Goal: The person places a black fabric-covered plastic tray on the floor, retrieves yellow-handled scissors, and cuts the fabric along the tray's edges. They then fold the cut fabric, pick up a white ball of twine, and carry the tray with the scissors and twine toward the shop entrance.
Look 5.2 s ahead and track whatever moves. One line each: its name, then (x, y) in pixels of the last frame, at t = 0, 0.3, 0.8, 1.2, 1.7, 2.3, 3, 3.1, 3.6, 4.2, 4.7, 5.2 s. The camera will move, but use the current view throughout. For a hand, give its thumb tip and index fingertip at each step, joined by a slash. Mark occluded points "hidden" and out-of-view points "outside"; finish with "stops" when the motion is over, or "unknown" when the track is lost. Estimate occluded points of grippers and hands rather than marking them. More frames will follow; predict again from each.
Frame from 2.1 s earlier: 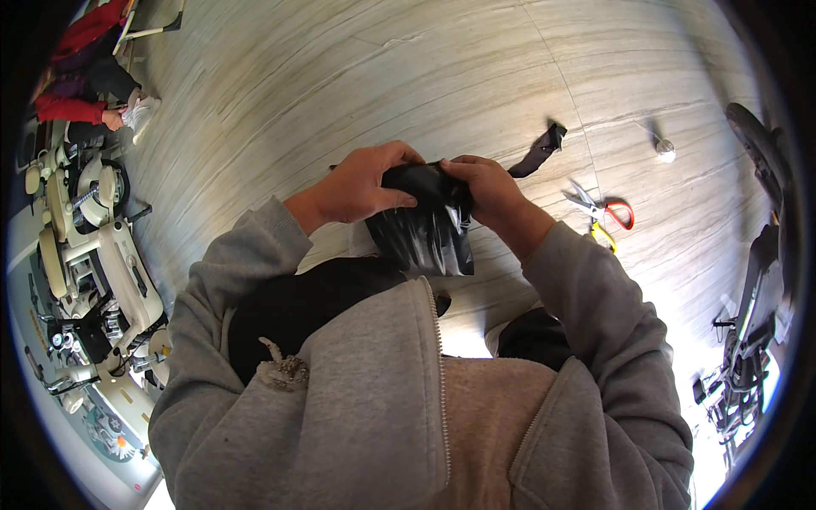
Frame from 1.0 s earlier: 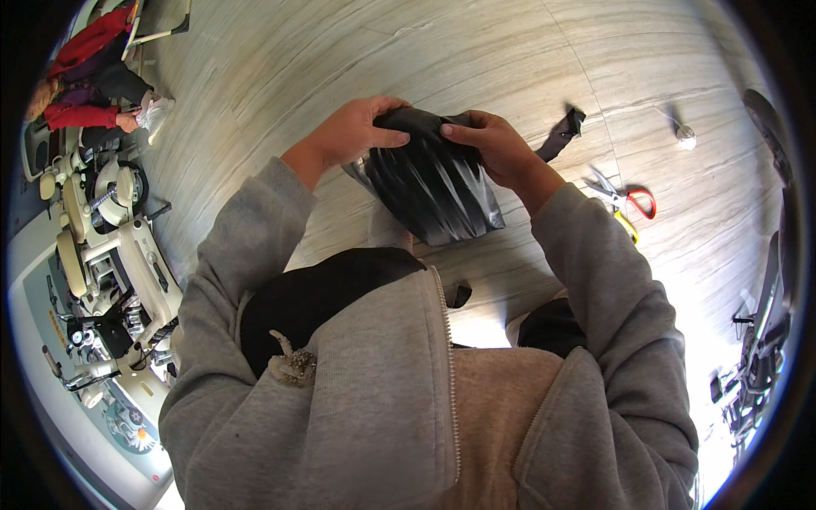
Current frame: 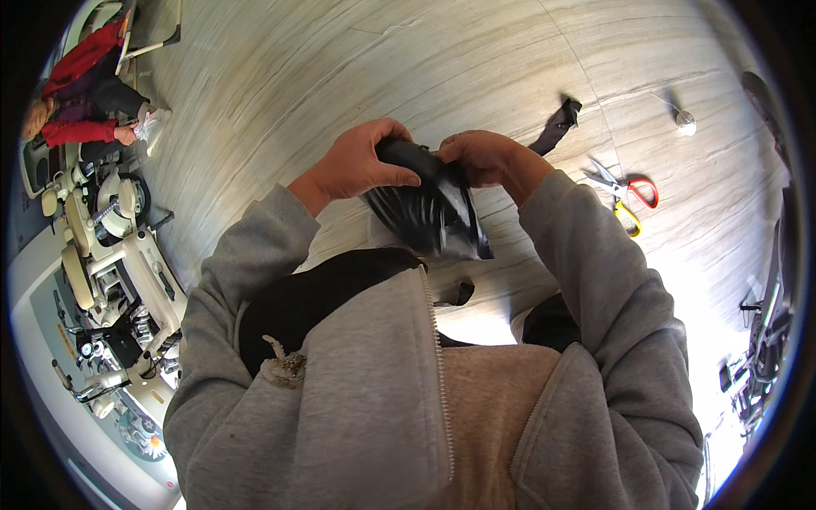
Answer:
black fabric-covered plastic tray: (425, 200) (424, 205) (426, 209) (427, 211) (431, 215) (430, 190) (430, 169) (432, 171) (436, 200) (436, 200) (430, 177) (432, 179)
left hand: (409, 181)/(405, 146) (413, 191)/(408, 158) (416, 194)/(410, 165) (415, 197)/(410, 167) (420, 202)/(416, 169) (403, 160)/(399, 138) (412, 129)/(402, 113) (411, 143)/(403, 118) (410, 201)/(412, 158) (400, 193)/(398, 161) (389, 160)/(379, 134) (394, 178)/(390, 143)
right hand: (430, 152)/(424, 163) (434, 170)/(432, 170) (424, 152)/(418, 177) (428, 155)/(420, 178) (422, 173)/(414, 180) (452, 121)/(428, 160) (446, 112)/(444, 120) (442, 117)/(440, 126) (436, 177)/(431, 182) (429, 169)/(432, 184) (445, 146)/(454, 148) (435, 148)/(442, 156)

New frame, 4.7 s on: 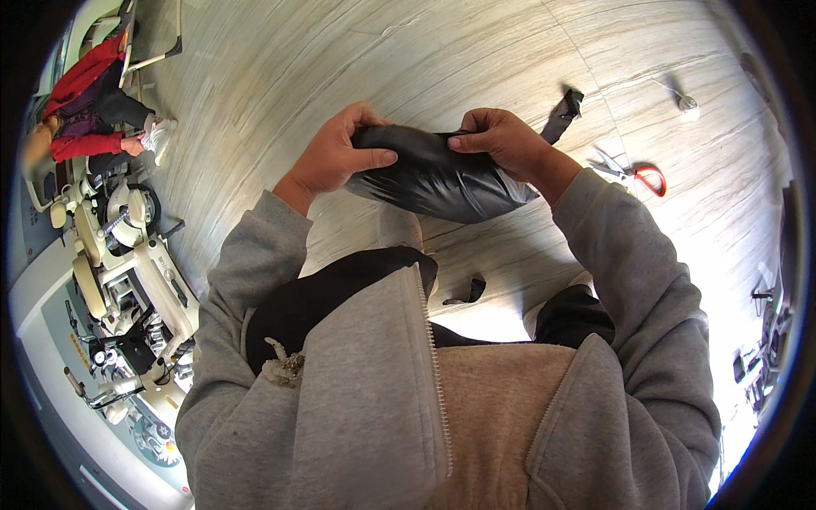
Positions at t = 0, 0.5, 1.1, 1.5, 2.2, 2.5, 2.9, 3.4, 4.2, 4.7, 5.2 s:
black fabric-covered plastic tray: (436, 173) (437, 175) (424, 183) (432, 172) (462, 118) (494, 71) (547, 44) (529, 83) (527, 96) stops
left hand: (394, 158)/(383, 133) (399, 176)/(394, 141) (397, 118)/(394, 110) (415, 93)/(408, 90) (475, 28)/(452, 26) (507, 19)/outside (477, 89)/(483, 61) (462, 130)/(465, 126) (456, 137)/(458, 112) (460, 145)/(461, 136) (465, 128)/(459, 118)
right hand: (449, 142)/(459, 144) (440, 144)/(447, 153) (448, 132)/(438, 148) (450, 133)/(448, 139) (512, 77)/(489, 86) (545, 73)/(537, 65) (545, 101)/(555, 73) (526, 131)/(517, 111) (531, 156)/(524, 125) (525, 143)/(524, 140) (513, 122)/(515, 123)

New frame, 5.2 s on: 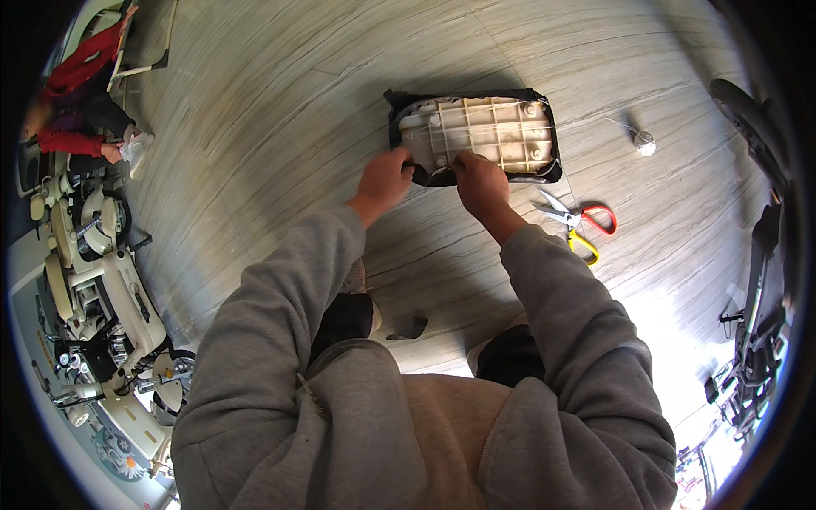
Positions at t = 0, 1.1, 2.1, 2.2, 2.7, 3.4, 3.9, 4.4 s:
white ball of twine: (644, 143) (638, 135) (536, 254) (532, 253) (520, 246) (534, 231) (538, 235) (537, 166)
left hand: (412, 169)/(406, 160) (390, 132)/(385, 119) (540, 268)/(539, 226) (535, 266)/(533, 223) (528, 259)/(526, 235) (529, 223)/(532, 215) (537, 223)/(537, 214) (533, 149)/(536, 152)
right hand: (458, 164)/(461, 166) (633, 136)/(634, 129) (550, 247)/(531, 237) (546, 249)/(533, 238) (541, 258)/(539, 254) (529, 239)/(527, 234) (535, 248)/(530, 240) (561, 271)/(558, 269)

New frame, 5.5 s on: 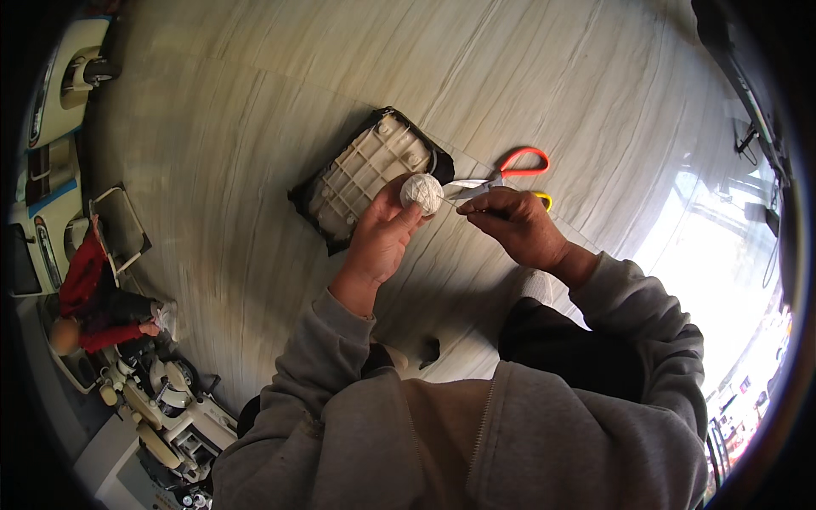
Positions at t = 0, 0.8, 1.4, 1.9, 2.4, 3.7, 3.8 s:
black fabric-covered plastic tray: (366, 176) (372, 174) (379, 158) (357, 158) (388, 147) (275, 260) (297, 250)
red and yellow handled scissors: (497, 180) (497, 180) (497, 180) (539, 168) (383, 142) (284, 252) (306, 239)
white ball of twine: (422, 194) (506, 134) (380, 173) (353, 175) (389, 170) (280, 284) (302, 271)
left hand: (417, 204)/(419, 173) (369, 209)/(383, 213) (359, 192)/(371, 188) (331, 181)/(348, 164) (349, 157)/(371, 146) (253, 283)/(266, 265) (274, 267)/(289, 249)
right hand: (471, 219)/(463, 214) (518, 157)/(512, 151) (455, 160)/(450, 144) (546, 191)/(554, 171) (406, 164)/(403, 138) (319, 182)/(322, 178) (356, 176)/(360, 170)

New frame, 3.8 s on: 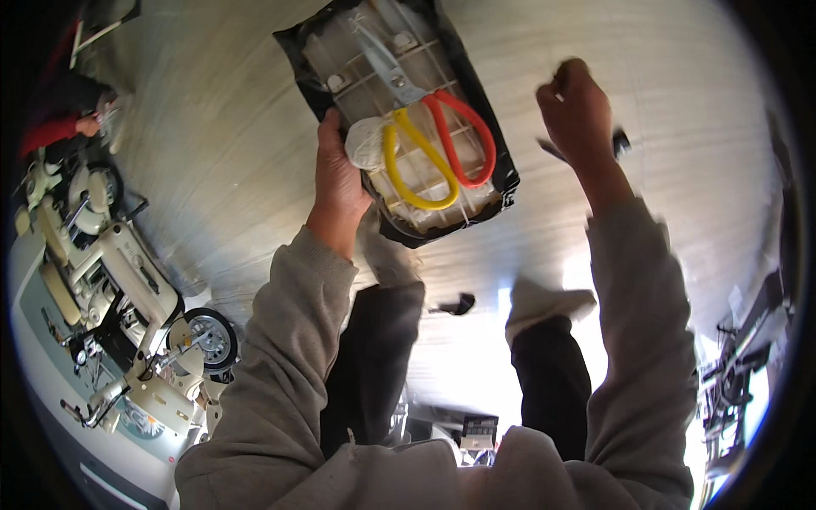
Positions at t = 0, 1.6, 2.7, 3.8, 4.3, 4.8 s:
black fabric-covered plastic tray: (399, 115) outside outside outside outside outside
red and yellow handled scissors: (411, 102) hidden outside outside outside outside
white ball of twine: (371, 143) outside outside outside outside outside

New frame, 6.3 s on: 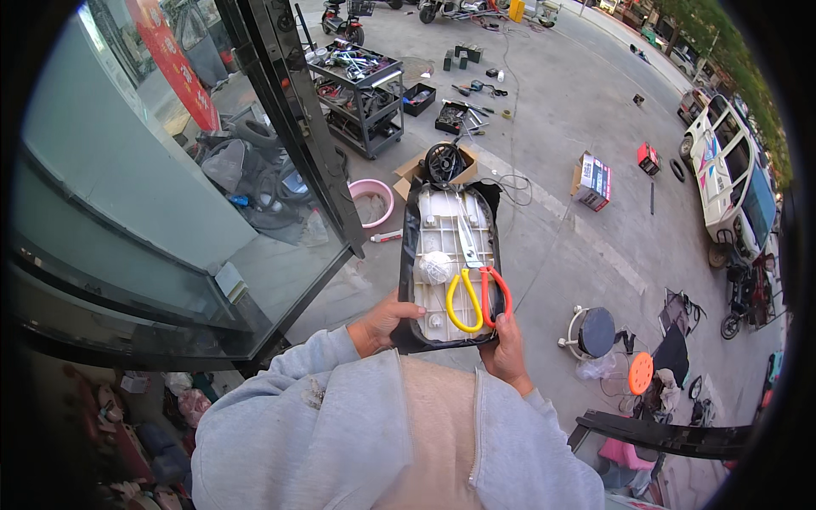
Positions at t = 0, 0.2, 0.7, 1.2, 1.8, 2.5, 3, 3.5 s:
black fabric-covered plastic tray: (451, 264) (428, 199) (363, 119) (360, 101) (357, 73) (382, 64) (476, 75) (588, 175)
red and yellow handled scissors: (473, 264) (442, 191) (368, 109) (365, 95) (360, 69) (387, 64) (483, 79) (586, 179)
white ball of twine: (436, 266) (409, 198) (349, 120) (351, 102) (349, 73) (375, 67) (464, 73) (578, 157)
left hand: (425, 311)/(435, 284) (402, 237)/(413, 219) (359, 143)/(360, 134) (361, 116)/(361, 112) (357, 84)/(360, 82) (376, 77)/(380, 75) (453, 84)/(464, 88) (555, 152)/(566, 168)
right hand: (503, 313)/(492, 288) (530, 246)/(513, 232) (561, 235)/(552, 234) (514, 132)/(510, 133) (506, 122)/(503, 124) (486, 108)/(487, 114) (558, 53)/(574, 52) (550, 244)/(549, 248)

